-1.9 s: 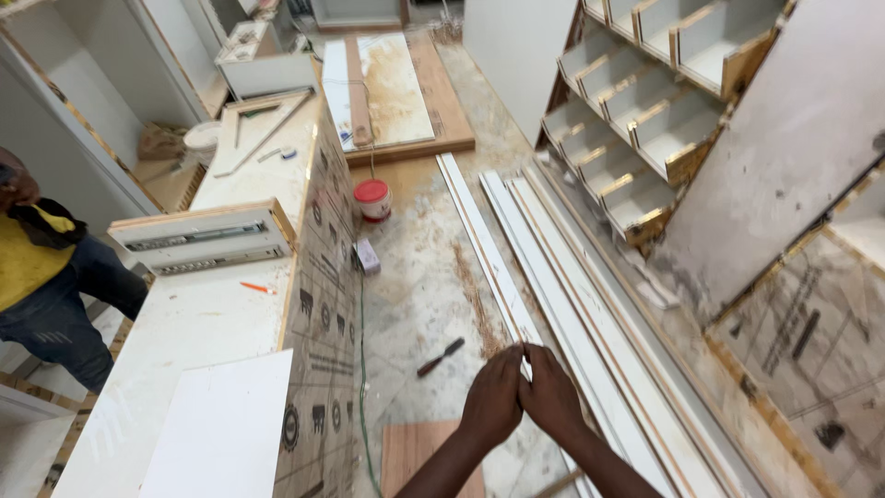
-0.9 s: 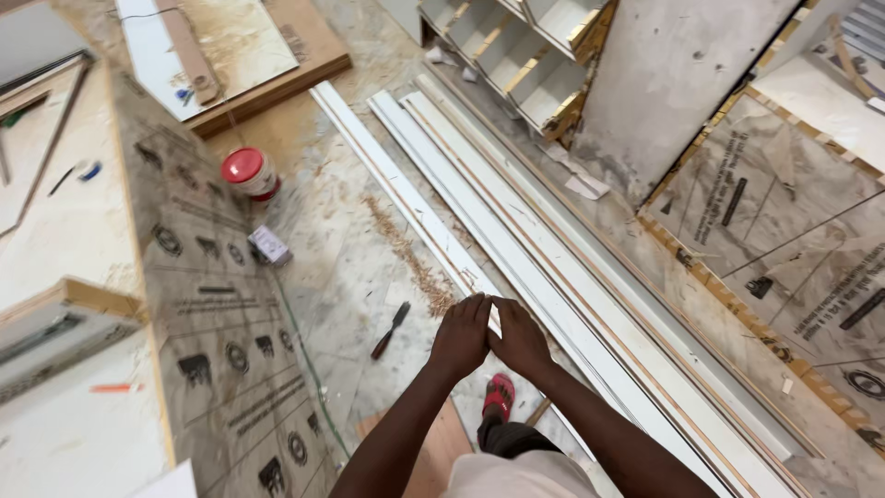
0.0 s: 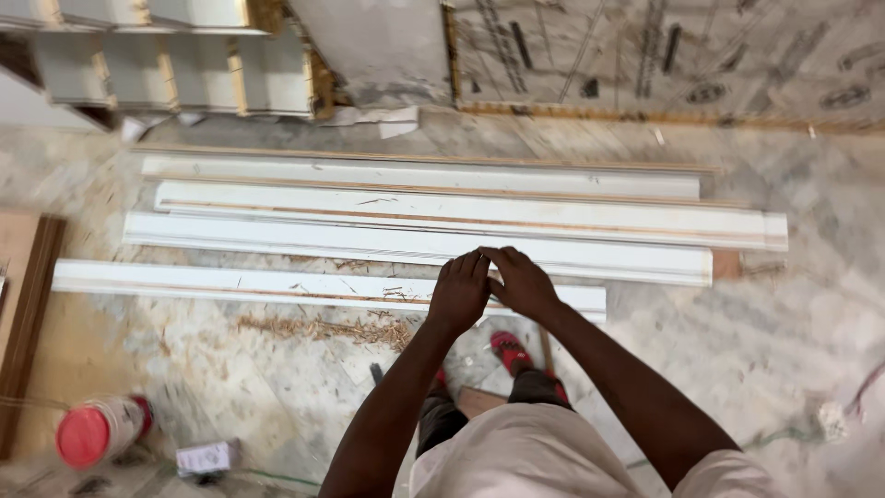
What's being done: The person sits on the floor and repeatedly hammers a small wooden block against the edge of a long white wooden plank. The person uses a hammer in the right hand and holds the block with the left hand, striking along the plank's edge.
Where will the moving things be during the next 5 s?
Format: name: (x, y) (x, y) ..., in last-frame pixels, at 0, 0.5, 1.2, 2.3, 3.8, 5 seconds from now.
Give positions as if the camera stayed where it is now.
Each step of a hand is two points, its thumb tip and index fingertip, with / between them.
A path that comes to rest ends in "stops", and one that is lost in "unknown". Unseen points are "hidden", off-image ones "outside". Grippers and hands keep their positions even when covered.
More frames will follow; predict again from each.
ball-peen hammer with wooden handle: (546, 346) (546, 346) (546, 346) (588, 302) (622, 429) outside
chisel with frayed pale wooden handle: hidden (507, 280) (477, 296) (565, 281) (655, 349) (592, 414)
left hand: (487, 288)/(484, 256) (495, 295)/(499, 263) (496, 307)/(509, 290) (567, 298)/(569, 289) (671, 382)/(687, 391) (597, 432)/(587, 403)
right hand: (489, 283)/(485, 250) (516, 277)/(518, 263) (523, 296)/(522, 279) (562, 340)/(571, 342) outside (648, 497)/(655, 475)

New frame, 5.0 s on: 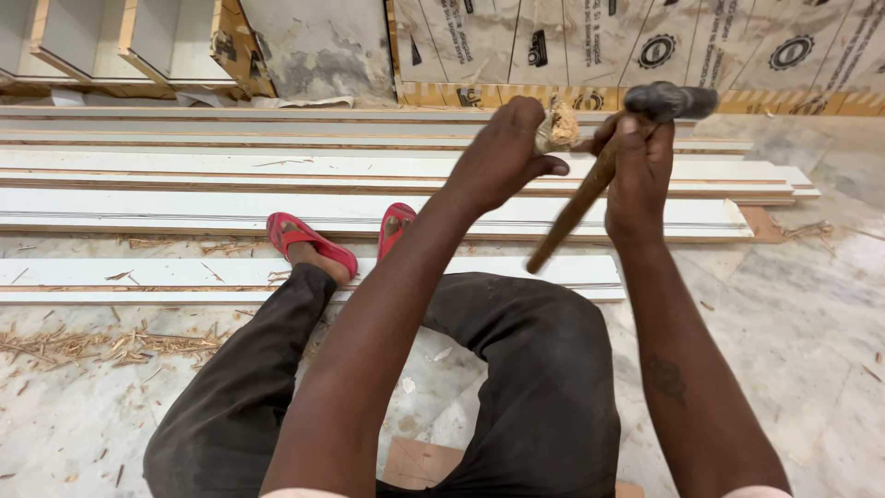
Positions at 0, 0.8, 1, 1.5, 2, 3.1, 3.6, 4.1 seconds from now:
ball-peen hammer with wooden handle: (597, 177) (534, 178) (532, 185) (572, 177) (602, 127) (608, 187) (515, 208) (525, 214)
chisel with frayed pale wooden handle: (550, 133) (499, 131) (500, 139) (523, 135) (538, 66) (518, 124) (538, 123) (500, 188)
left hand: (563, 166)/(542, 122) (394, 394)/(400, 366) outside/(378, 495) (552, 491)/(540, 480) (480, 251)/(447, 198) (531, 132)/(547, 111) (585, 132)/(573, 109) (526, 200)/(520, 191)
right hand: (628, 122)/(622, 113) (495, 143)/(507, 122) (495, 151)/(508, 135) (523, 147)/(534, 128) (547, 74)/(554, 57) (582, 96)/(598, 111) (586, 70)/(580, 93) (526, 167)/(513, 154)

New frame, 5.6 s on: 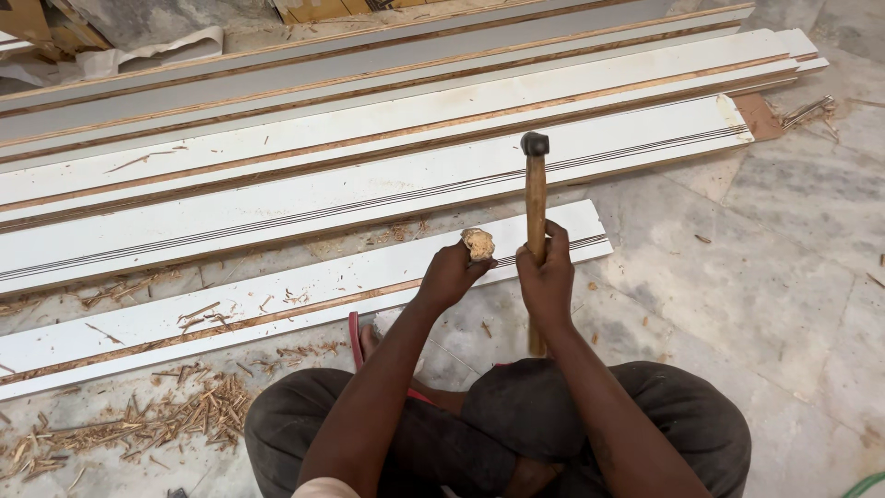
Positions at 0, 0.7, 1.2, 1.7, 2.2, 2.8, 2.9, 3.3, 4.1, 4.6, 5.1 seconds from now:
ball-peen hammer with wooden handle: (535, 232) (546, 281) (546, 283) (544, 284) (537, 315) (547, 317) (547, 313) (551, 306) (787, 203) (597, 298) (599, 310)
chisel with frayed pale wooden handle: (476, 250) (474, 243) (473, 240) (479, 238) (488, 240) (483, 234) (486, 236) (485, 233) (490, 234) (487, 236) (500, 241)
left hand: (494, 263)/(481, 258) (495, 258)/(477, 257) (495, 253)/(477, 254) (497, 252)/(479, 247) (502, 253)/(486, 246) (498, 250)/(484, 241) (499, 250)/(483, 241) (499, 248)/(484, 240) (501, 250)/(482, 246) (495, 253)/(483, 244) (503, 263)/(491, 253)
right hand: (522, 251)/(536, 227) (533, 274)/(530, 256) (532, 276)/(530, 255) (531, 280)/(525, 264) (525, 314)/(528, 288) (529, 320)/(538, 305) (531, 316)/(536, 295) (534, 330)/(539, 313) (698, 323)/(707, 285) (585, 326)/(585, 324) (581, 331)/(580, 337)

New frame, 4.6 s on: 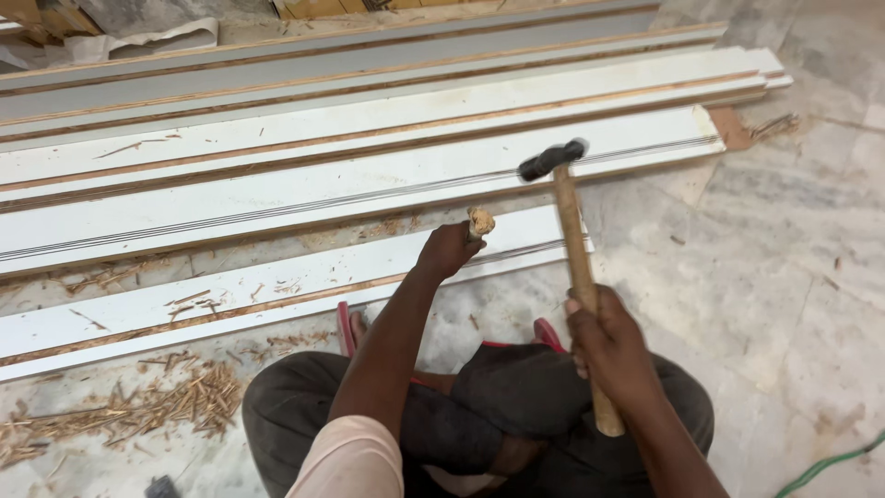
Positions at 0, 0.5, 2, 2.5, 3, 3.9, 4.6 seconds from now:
ball-peen hammer with wooden handle: (582, 277) (584, 290) (591, 278) (557, 297) (555, 300) (555, 297) (576, 264)
chisel with frayed pale wooden handle: (477, 228) (489, 233) (494, 233) (477, 221) (465, 224) (454, 227) (469, 231)
right hand: (572, 302)/(571, 302) (568, 308)/(567, 315) (563, 299)/(562, 302) (543, 305)/(545, 316) (542, 305)/(545, 317) (542, 309)/(544, 319) (561, 297)/(558, 290)

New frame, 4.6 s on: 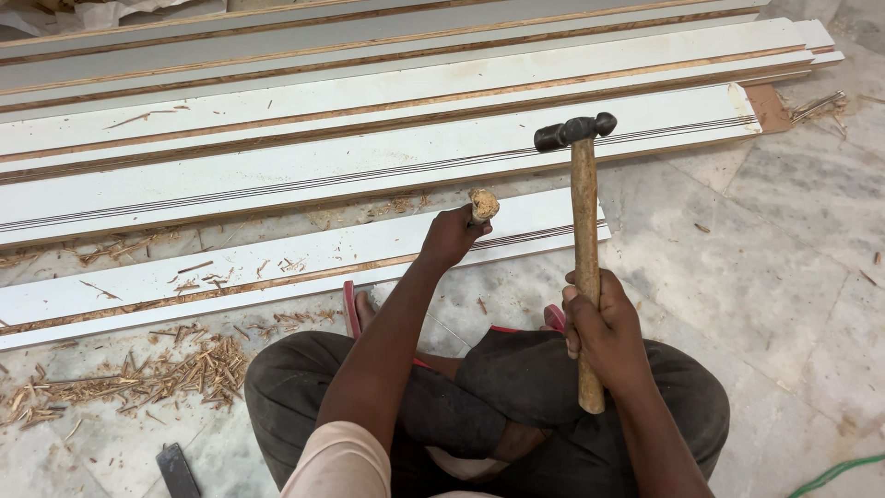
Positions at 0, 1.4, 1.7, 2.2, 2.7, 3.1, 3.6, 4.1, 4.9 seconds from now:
ball-peen hammer with wooden handle: (586, 257) (569, 304) (621, 286) (620, 268) (608, 265) (612, 269) (587, 288) (568, 292) (595, 279)
chisel with frayed pale wooden handle: (477, 214) (498, 230) (489, 216) (496, 214) (499, 221) (502, 225) (502, 229) (470, 220) (492, 220)
left hand: (490, 228)/(480, 221) (493, 249)/(489, 238) (492, 236)/(484, 226) (502, 233)/(490, 223) (501, 238)/(494, 225) (501, 243)/(495, 232) (495, 247)/(489, 237) (475, 240)/(464, 232) (496, 239)/(487, 227)
right hand: (568, 292)/(566, 283) (556, 309)/(554, 317) (596, 296)/(592, 300) (593, 292)/(590, 287) (574, 291)/(574, 290) (576, 294)/(574, 295) (558, 306)/(560, 306) (549, 307)/(547, 310) (561, 306)/(561, 300)

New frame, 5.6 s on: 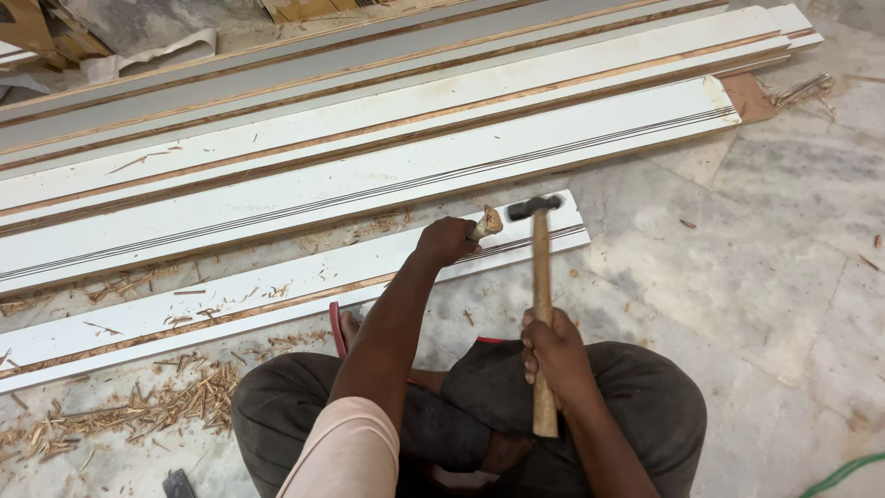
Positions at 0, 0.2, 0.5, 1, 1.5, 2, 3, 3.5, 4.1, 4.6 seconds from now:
ball-peen hammer with wooden handle: (542, 307) (556, 299) (504, 325) (517, 322) (489, 305) (461, 290) (482, 271) hidden hidden (531, 279)
chisel with frayed pale wooden handle: (480, 230) (481, 233) (445, 245) (404, 238) (414, 239) (394, 238) (439, 244) (448, 233) (459, 218) (476, 221)
left hand: (480, 250)/(472, 239) (480, 253)/(472, 243) (441, 262)/(434, 254) (419, 247)/(418, 236) (429, 252)/(414, 237) (413, 241)/(403, 237) (453, 252)/(442, 238) unknown
right hand: (528, 317)/(527, 318) (530, 315)/(532, 315) (494, 339)/(496, 345) (504, 332)/(505, 333) (478, 312)/(479, 318) (453, 322)/(463, 318) (466, 293)/(466, 299) unknown

